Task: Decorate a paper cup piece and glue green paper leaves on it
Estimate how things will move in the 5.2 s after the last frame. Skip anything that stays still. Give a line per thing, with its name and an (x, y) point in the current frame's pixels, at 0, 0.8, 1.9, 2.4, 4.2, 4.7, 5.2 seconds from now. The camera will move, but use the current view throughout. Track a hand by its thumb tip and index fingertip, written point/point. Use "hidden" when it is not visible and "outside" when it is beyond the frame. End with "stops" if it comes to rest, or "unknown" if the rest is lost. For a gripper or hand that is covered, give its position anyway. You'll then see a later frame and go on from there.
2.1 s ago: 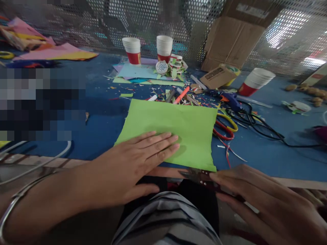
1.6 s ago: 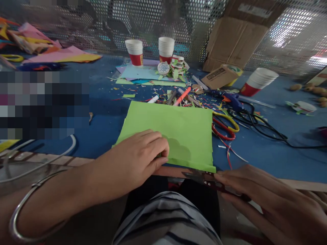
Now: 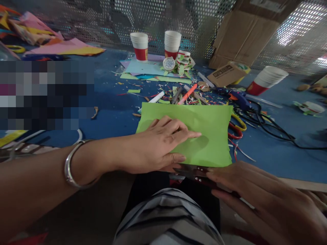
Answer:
dark thread snips: (202, 174) (192, 173) (172, 174) (168, 173) hidden hidden (278, 155)
narrow green paper strip: hidden hidden hidden hidden (190, 162) (194, 164) (180, 143)
left hand: (186, 157)/(202, 135) (164, 153)/(178, 134) (161, 153)/(180, 134) (158, 152)/(181, 134) (166, 150)/(167, 149) (186, 163)/(179, 161) (169, 148)/(170, 145)
right hand: (222, 194)/(208, 177) (213, 196)/(195, 179) (187, 192)/(176, 180) (180, 190)/(169, 178) unknown

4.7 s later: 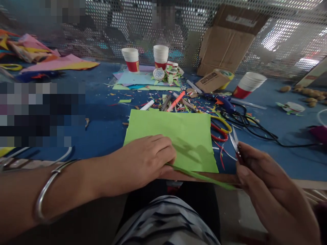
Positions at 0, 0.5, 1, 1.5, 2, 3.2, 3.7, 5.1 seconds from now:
dark thread snips: hidden (258, 157) (238, 171) (235, 183) (237, 184) (237, 186) (234, 184) (238, 187)
narrow green paper strip: (181, 170) (168, 150) (190, 159) (189, 159) (140, 140) (142, 147) (142, 148) (139, 150)
left hand: (174, 169)/(168, 168) (157, 155)/(158, 152) (187, 158)/(187, 159) (186, 157)/(186, 160) (188, 167)/(204, 163) (200, 183)/(212, 165) (189, 190)/(213, 165) (170, 182)/(214, 174)

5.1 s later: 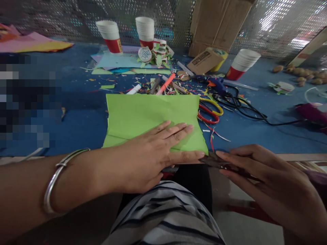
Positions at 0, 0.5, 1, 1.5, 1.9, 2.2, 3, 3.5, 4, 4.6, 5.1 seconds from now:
dark thread snips: (226, 165) (225, 166) (225, 164) (225, 164) (225, 168) (221, 177) (237, 169) (236, 167) (235, 167) (236, 165) (233, 165)
narrow green paper strip: (125, 139) (130, 132) (134, 126) (139, 123) (139, 123) (139, 124) (139, 134) (139, 134) (140, 134) (142, 140) (127, 141)
right hand: (227, 168)/(217, 153) (224, 169)/(214, 154) (225, 166)/(215, 151) (224, 166)/(215, 153) (225, 171)/(216, 155) (224, 180)/(215, 167) (235, 172)/(227, 156) (234, 171)/(229, 154) (233, 172)/(228, 153) (232, 172)/(227, 154) (228, 171)/(223, 154)

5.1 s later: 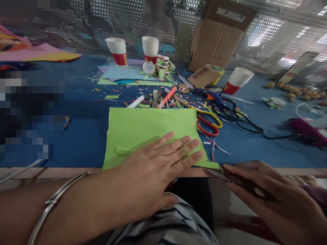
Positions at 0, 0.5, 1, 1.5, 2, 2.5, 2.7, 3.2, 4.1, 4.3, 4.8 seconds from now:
dark thread snips: (235, 180) (228, 178) (224, 181) (230, 176) (229, 178) (227, 179) (227, 178) (225, 178) (231, 179) stops
narrow green paper strip: (130, 152) (129, 153) (128, 154) (136, 145) (134, 149) (135, 150) (134, 149) (134, 150) (143, 148) (141, 149) (135, 155)
left hand: (177, 200)/(204, 157) (171, 197)/(198, 158) (171, 197)/(201, 163) (174, 193)/(194, 151) (175, 201)/(200, 166) (176, 210)/(198, 165) (175, 211)/(199, 165) (179, 220)/(199, 162) (181, 203)/(208, 163) (184, 198)/(212, 160) (189, 203)/(199, 166)
right hand: (231, 185)/(224, 167) (226, 184)/(220, 167) (221, 186)/(221, 175) (224, 180)/(225, 171) (223, 181)/(223, 172) (221, 181)/(221, 172) (221, 181)/(221, 172) (217, 182)/(217, 174) (222, 181)/(221, 172) (224, 180)/(223, 173) (224, 182)/(223, 173)

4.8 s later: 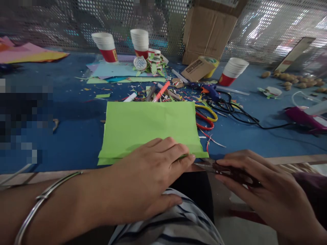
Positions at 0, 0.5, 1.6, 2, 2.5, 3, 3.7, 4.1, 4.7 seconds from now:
dark thread snips: (225, 171) (222, 171) (241, 181) (265, 139) (220, 37) (197, 54) (188, 76) (187, 80) (194, 80)
narrow green paper strip: (128, 154) (127, 150) (125, 156) (196, 139) (202, 62) (181, 73) (155, 51) (151, 52) (137, 44)
left hand: (183, 198)/(194, 161) (175, 196)/(198, 162) (190, 162)/(191, 153) (194, 140)/(199, 140) (196, 47)/(209, 55) (179, 62)/(188, 61) (179, 62)/(175, 72) (180, 68)/(173, 79) (155, 66)/(160, 58)
right hand: (219, 175)/(218, 166) (218, 174)/(217, 166) (237, 188)/(235, 170) (244, 148)/(248, 137) (210, 42)/(211, 58) (182, 66)/(191, 70) (174, 88)/(179, 87) (174, 92)/(181, 93) (179, 86)/(178, 88)

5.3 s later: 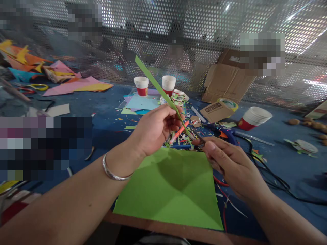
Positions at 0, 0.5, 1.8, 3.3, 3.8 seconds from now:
narrow green paper strip: (168, 99) (157, 83) (156, 76) (150, 68) (150, 67)
right hand: (206, 143)/(196, 148) (206, 144)/(198, 153) stops

